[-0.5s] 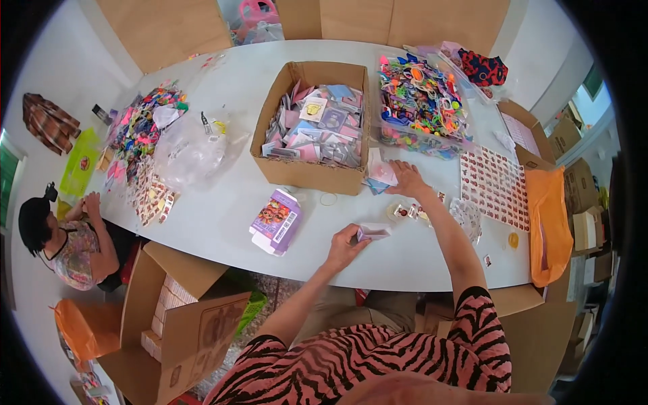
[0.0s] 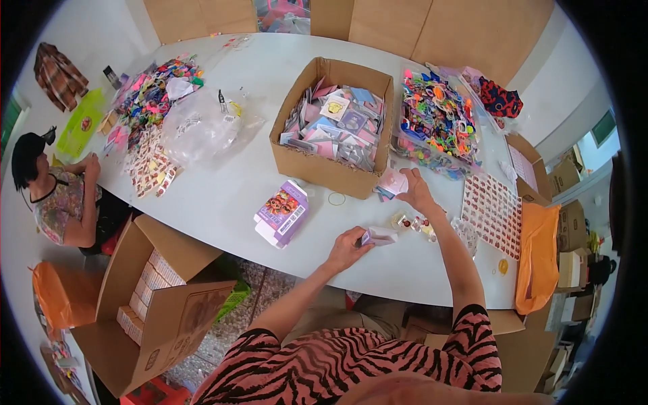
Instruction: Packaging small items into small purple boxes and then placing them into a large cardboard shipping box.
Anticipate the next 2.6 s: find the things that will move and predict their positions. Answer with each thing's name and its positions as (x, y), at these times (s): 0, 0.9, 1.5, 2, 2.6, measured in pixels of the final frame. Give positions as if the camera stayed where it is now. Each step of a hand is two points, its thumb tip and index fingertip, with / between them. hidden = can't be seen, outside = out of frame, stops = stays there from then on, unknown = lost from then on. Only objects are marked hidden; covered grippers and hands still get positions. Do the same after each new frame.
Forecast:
small open purple box: (380, 237) (374, 231) (372, 238) (362, 236) (367, 234)
pink card packet: (393, 182) (396, 221) (378, 234) hidden hidden
right hand: (396, 198)/(400, 171) (414, 229)/(395, 211) (405, 236)/(386, 225) (386, 240)/(370, 226) (385, 237)/(378, 228)

